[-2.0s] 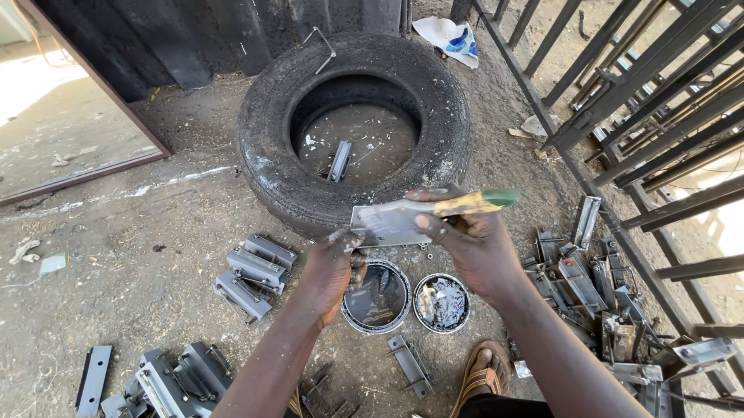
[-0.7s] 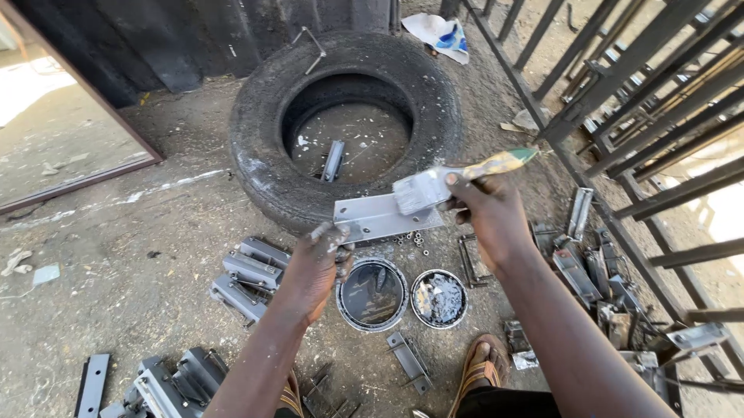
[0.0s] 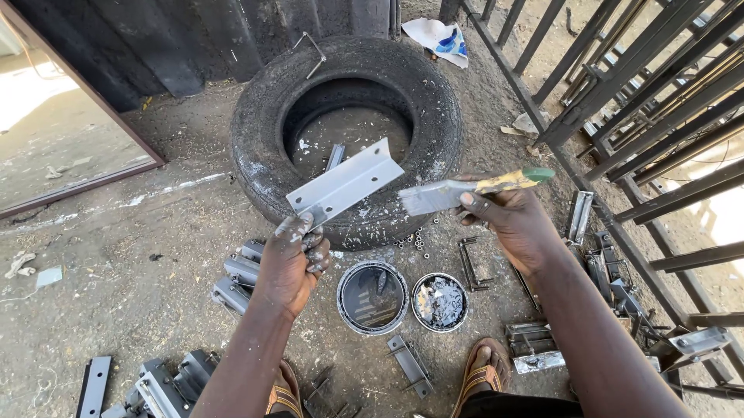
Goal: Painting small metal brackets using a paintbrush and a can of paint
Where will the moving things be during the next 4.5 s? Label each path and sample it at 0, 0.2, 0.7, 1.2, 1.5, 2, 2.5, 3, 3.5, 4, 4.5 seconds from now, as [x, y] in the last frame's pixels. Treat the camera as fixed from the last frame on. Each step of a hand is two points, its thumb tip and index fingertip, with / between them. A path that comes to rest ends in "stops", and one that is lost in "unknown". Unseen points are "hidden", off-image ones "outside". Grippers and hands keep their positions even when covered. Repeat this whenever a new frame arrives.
paintbrush with yellow and green handle: [474, 188] [468, 184] [490, 184] [464, 180] [458, 194] [486, 179] [375, 235] [370, 239] [367, 240] [431, 232] [450, 247]
grey metal angle bracket with holes: [345, 183] [351, 190] [373, 206] [360, 202] [358, 196] [370, 224] [360, 244] [359, 249] [349, 248] [320, 194] [357, 217]
left hand: [313, 212]/[317, 227] [318, 216]/[332, 223] [338, 216]/[342, 223] [333, 231]/[335, 246] [333, 226]/[332, 241] [335, 245]/[337, 239] [359, 256]/[350, 248] [364, 256]/[352, 267] [350, 247]/[359, 256] [320, 238]/[328, 245] [332, 247]/[340, 249]
right hand: [462, 199]/[460, 181] [460, 194]/[453, 177] [482, 192]/[481, 188] [450, 188]/[447, 173] [443, 203]/[439, 190] [482, 187]/[473, 179] [384, 251]/[395, 239] [381, 250]/[391, 239] [379, 249]/[389, 244] [405, 220]/[421, 227] [451, 201]/[436, 232]

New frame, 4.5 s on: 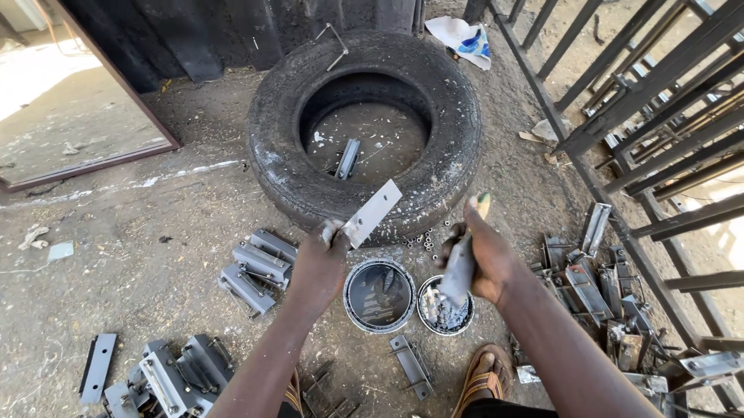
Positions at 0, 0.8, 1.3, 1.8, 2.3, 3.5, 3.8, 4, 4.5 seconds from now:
paintbrush with yellow and green handle: [465, 250] [433, 253] [388, 287] [381, 287] [386, 285] [453, 209] [466, 197] [452, 207] [471, 195]
grey metal angle bracket with holes: [372, 214] [330, 206] [321, 215] [321, 215] [328, 218] [372, 222] [381, 228] stops
left hand: [346, 242]/[353, 245] [305, 226]/[317, 226] [301, 232]/[313, 235] [303, 228]/[314, 237] [303, 234]/[314, 235] [335, 237]/[342, 237] [343, 242]/[348, 243] [345, 237]/[351, 239] [349, 232]/[354, 237]
right hand: [470, 204]/[452, 234] [427, 239]/[424, 247] [369, 292]/[388, 291] [368, 296]/[384, 289] [380, 295]/[390, 291] [458, 212]/[457, 209] [467, 200]/[472, 192] [451, 208]/[453, 199] [465, 201]/[463, 196]

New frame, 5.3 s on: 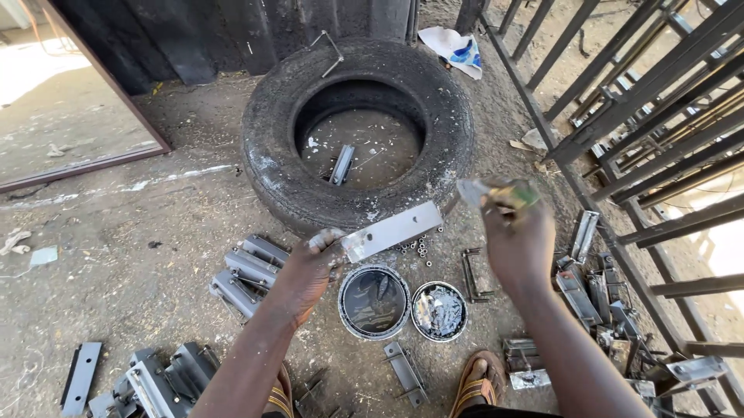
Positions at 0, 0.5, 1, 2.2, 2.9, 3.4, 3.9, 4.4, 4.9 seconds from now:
paintbrush with yellow and green handle: [498, 197] [470, 205] [487, 196] [421, 223] [519, 187] [466, 322] [457, 325] stops
grey metal angle bracket with holes: [392, 231] [391, 229] [390, 226] [395, 212] [402, 226] [373, 230] [348, 218] [298, 198] [280, 194]
left hand: [348, 244]/[352, 246] [356, 241]/[361, 244] [352, 242]/[360, 238] [358, 232]/[360, 238] [366, 238]/[369, 247] [346, 242]/[347, 250] [320, 244]/[318, 249] [273, 234]/[278, 243] [253, 232]/[267, 228]
right hand: [490, 206]/[490, 184] [458, 219]/[455, 207] [464, 206]/[464, 187] [420, 236]/[411, 215] [503, 196]/[506, 185] [469, 324]/[470, 327] [330, 404]/[346, 405] [330, 405]/[332, 404] outside

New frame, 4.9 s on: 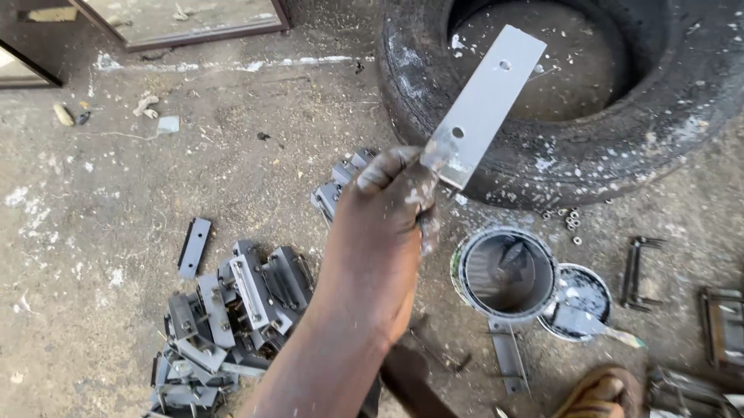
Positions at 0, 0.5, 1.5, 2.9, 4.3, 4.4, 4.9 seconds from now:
grey metal angle bracket with holes: [485, 107] [498, 53] [733, 165] [685, 154] [622, 270] [625, 264] [598, 282]
metal strip with two long bolts: hidden [434, 332] outside outside [639, 304] [634, 297] [599, 292]
left hand: [423, 161]/[446, 161] [458, 144]/[468, 130] [612, 235]/[631, 233] [599, 209]/[617, 213] [535, 294]/[561, 241] [525, 277]/[548, 238] [548, 279]/[562, 262]
right hand: [399, 364]/[400, 360] [415, 326]/[422, 326] outside outside [711, 262]/[740, 268] [727, 258]/outside [655, 286]/[660, 284]

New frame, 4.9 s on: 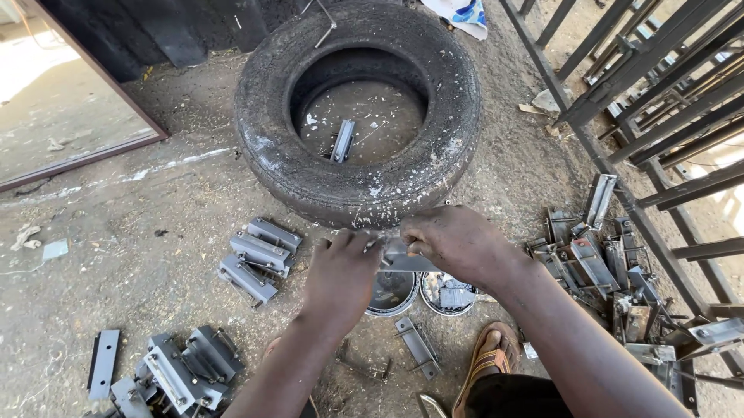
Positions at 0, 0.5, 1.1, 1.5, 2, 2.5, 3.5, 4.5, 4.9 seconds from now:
paintbrush with yellow and green handle: [466, 298] [466, 298] [475, 300] [479, 301] [481, 301] [487, 228] [378, 266] [414, 252] [438, 243]
grey metal angle bracket with holes: [405, 258] [403, 287] [321, 211] [303, 203] [325, 216] [332, 205] [270, 190] [326, 231] [318, 241]
metal strip with two long bolts: [398, 262] [392, 275] [309, 217] [291, 211] [314, 223] [323, 212] [259, 196] [331, 241] [328, 254]
left hand: [376, 267]/[379, 252] [386, 296]/[389, 301] [303, 216]/[317, 226] [289, 214]/[302, 226] [313, 232]/[332, 229] [320, 217]/[340, 237] [258, 208]/[278, 214] [327, 254]/[331, 261] [324, 278]/[338, 285]
right hand: [413, 246]/[415, 244] [430, 223]/[417, 213] [429, 280]/[433, 271] [480, 296]/[484, 296] [481, 312]/[475, 300] [484, 223]/[486, 218] [371, 277]/[377, 266] [408, 266]/[412, 257] [428, 253]/[425, 240]

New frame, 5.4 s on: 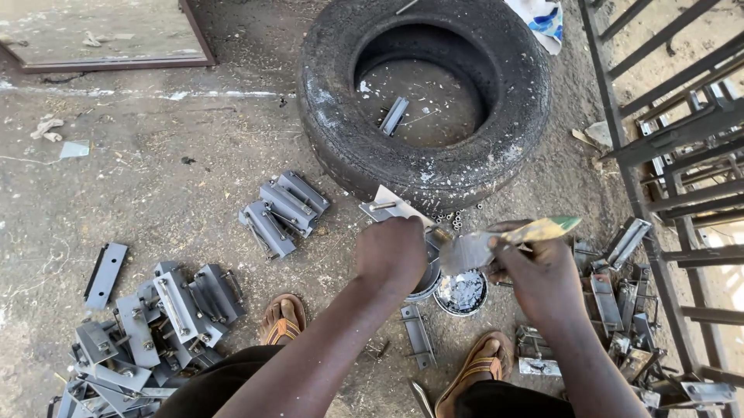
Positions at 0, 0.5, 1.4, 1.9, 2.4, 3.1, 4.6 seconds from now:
paintbrush with yellow and green handle: [509, 240] [519, 236] [482, 253] [488, 244] [511, 236] [497, 243] [588, 218]
grey metal angle bracket with holes: [398, 212] [395, 212] [395, 214] [398, 223] [404, 227] [405, 226] [453, 212]
metal strip with two long bolts: [405, 223] [404, 224] [399, 222] [402, 229] [404, 233] [405, 232] [428, 210]
left hand: [413, 244]/[412, 246] [412, 241]/[414, 246] [423, 244]/[425, 248] [429, 249]/[429, 254] [433, 250]/[432, 255] [442, 248]/[437, 250] [422, 211]/[427, 202]
right hand: [495, 244]/[491, 241] [517, 240]/[511, 234] [473, 257]/[471, 240] [477, 247]/[476, 234] [505, 241]/[500, 225] [486, 244]/[484, 231] [573, 217]/[577, 193]

